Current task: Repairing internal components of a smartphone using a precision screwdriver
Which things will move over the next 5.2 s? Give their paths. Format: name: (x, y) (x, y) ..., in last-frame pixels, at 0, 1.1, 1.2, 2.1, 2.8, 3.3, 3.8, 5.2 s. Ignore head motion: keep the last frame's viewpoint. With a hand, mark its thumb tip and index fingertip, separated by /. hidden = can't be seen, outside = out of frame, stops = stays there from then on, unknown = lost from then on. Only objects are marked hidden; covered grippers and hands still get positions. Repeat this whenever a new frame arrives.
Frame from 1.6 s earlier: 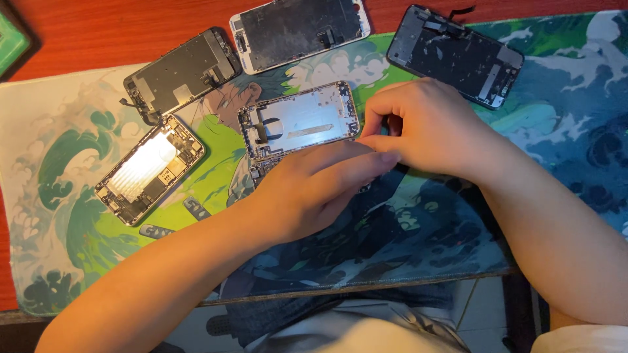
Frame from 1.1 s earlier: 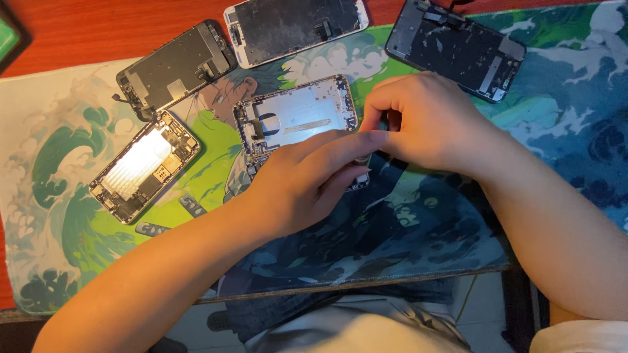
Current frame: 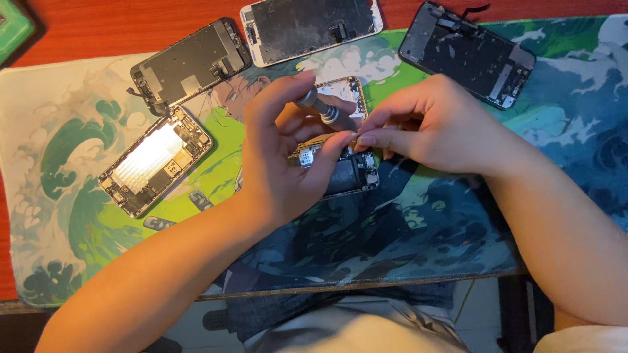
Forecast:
silver precision screwdriver: (327, 111) (376, 150) hidden hidden (365, 143) (333, 111) (367, 144) (352, 125)
left hand: (348, 139)/(308, 89) (371, 167)/(380, 128) (341, 176)/(399, 157) (365, 170)/(407, 164) (368, 161)/(369, 121) (346, 134)/(317, 81) (368, 163)/(373, 121) (361, 146)/(349, 98)
right hand: (364, 144)/(356, 139) (388, 144)/(389, 137) (379, 143)/(382, 145) (372, 141)/(387, 146) (376, 137)/(381, 138) (368, 148)/(368, 144) (376, 140)/(383, 139) (373, 129)/(394, 129)

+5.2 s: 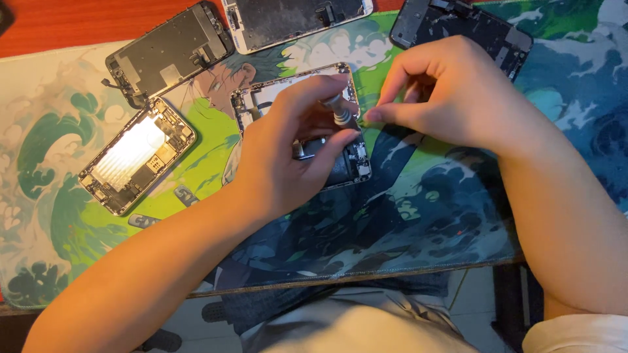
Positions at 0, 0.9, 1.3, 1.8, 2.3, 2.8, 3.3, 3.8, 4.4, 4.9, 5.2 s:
silver precision screwdriver: (341, 114) hidden hidden hidden (336, 107) (321, 96) (350, 139) (359, 141) hidden hidden hidden
left hand: (351, 136)/(337, 85) (328, 165)/(393, 144) (332, 148)/(391, 128) (361, 147)/(386, 123) (342, 129)/(324, 75) (332, 119)/(300, 60) (354, 160)/(358, 113) (361, 159)/(371, 115) (323, 192)/(385, 181) (345, 172)/(388, 168) (344, 173)/(390, 166)
right hand: (364, 118)/(387, 117) (372, 132)/(379, 134) (381, 125)/(379, 135) (371, 126)/(388, 132) (365, 124)/(367, 124) (354, 146)/(354, 138) (361, 130)/(379, 133) (370, 132)/(384, 130) (384, 133)/(384, 138) (358, 137)/(390, 141) (363, 137)/(387, 143)

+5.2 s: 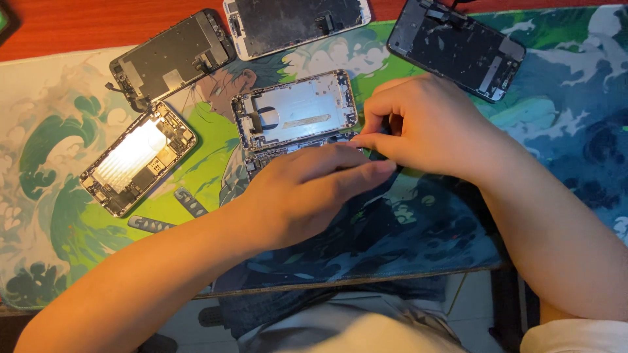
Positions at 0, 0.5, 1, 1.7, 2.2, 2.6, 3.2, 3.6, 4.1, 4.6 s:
silver precision screwdriver: hidden hidden (303, 107) (306, 108) (363, 174) (364, 174) hidden hidden hidden (356, 174)
left hand: (341, 175)/(385, 168) (357, 173)/(374, 149) (317, 130)/(270, 68) (321, 134)/(276, 74) (359, 182)/(380, 156) (361, 182)/(382, 154) (328, 201)/(398, 192) (352, 183)/(392, 186) (358, 179)/(375, 163) (357, 185)/(369, 155)
right hand: (360, 141)/(384, 147) (364, 141)/(384, 146) (355, 148)/(349, 139) (357, 116)/(352, 128) (359, 137)/(371, 138) (369, 147)/(374, 146) (367, 145)/(381, 143) (354, 146)/(378, 147) (364, 146)/(378, 147) (364, 117)/(363, 120)

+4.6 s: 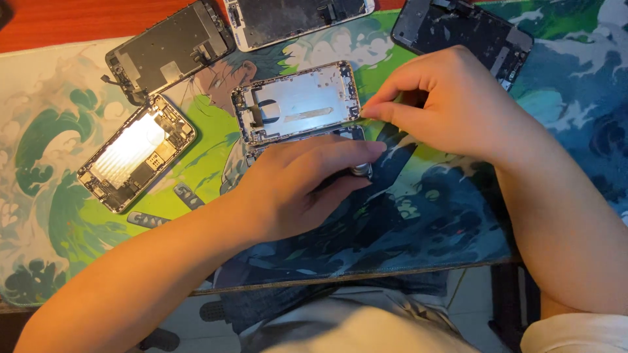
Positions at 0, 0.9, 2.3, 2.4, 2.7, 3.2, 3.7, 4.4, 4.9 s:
silver precision screwdriver: (360, 169) (323, 124) (177, 2) (188, 6) (197, 7) (222, 27) (263, 51) (253, 49) (251, 48)
left hand: (361, 179)/(374, 148) (332, 149)/(299, 102) (205, 19)/outside (215, 21)/outside (222, 22)/outside (247, 44)/outside (279, 69)/(245, 10) (272, 65)/(222, 7) (274, 65)/(215, 9)
right hand: (367, 109)/(367, 113) (362, 157)/(354, 152) (286, 88)/(314, 90) (279, 94)/(312, 88) (274, 98)/(305, 86) (350, 49)/(357, 43) (327, 84)/(341, 72) (299, 103)/(306, 96) (299, 106)/(304, 87)

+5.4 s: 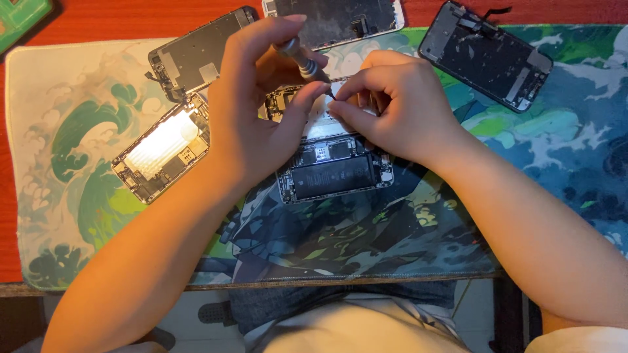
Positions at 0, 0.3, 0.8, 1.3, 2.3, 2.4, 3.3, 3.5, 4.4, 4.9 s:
silver precision screwdriver: (308, 68) (316, 75) (323, 79) (324, 79) (384, 127) (384, 127) hidden hidden (308, 54) (325, 62)
left hand: (321, 85)/(295, 28) (327, 94)/(308, 42) (329, 94)/(325, 41) (334, 98)/(323, 43) (386, 148)/(391, 101) (385, 147)/(393, 102) (447, 171)/(441, 169) (403, 138)/(430, 147) (319, 78)/(301, 10) (334, 82)/(323, 22)
right hand: (330, 108)/(338, 100) (332, 112)/(342, 102) (333, 113)/(342, 104) (341, 116)/(347, 95) (390, 133)/(425, 135) (391, 134)/(425, 134) (426, 128)/(424, 138) (425, 137)/(427, 141) (382, 112)/(410, 114) (355, 115)/(357, 98)

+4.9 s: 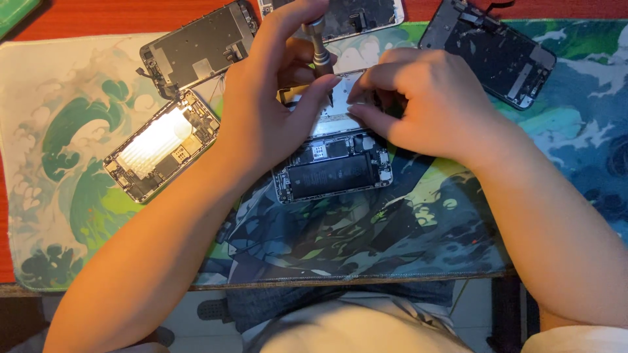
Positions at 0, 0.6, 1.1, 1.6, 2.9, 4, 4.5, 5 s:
silver precision screwdriver: (322, 57) (335, 72) (340, 77) (341, 78) (333, 71) (388, 129) (351, 94) (355, 97)
left hand: (331, 78)/(319, 15) (346, 93)/(327, 31) (349, 99)/(340, 40) (348, 98)/(342, 41) (348, 95)/(317, 22) (390, 152)/(399, 101) (363, 119)/(339, 57) (368, 121)/(346, 60)
right hand: (353, 112)/(355, 95) (344, 117)/(354, 103) (344, 116)/(360, 101) (344, 115)/(360, 102) (392, 114)/(441, 125) (404, 133)/(418, 133) (373, 139)/(377, 132) (376, 139)/(381, 129)

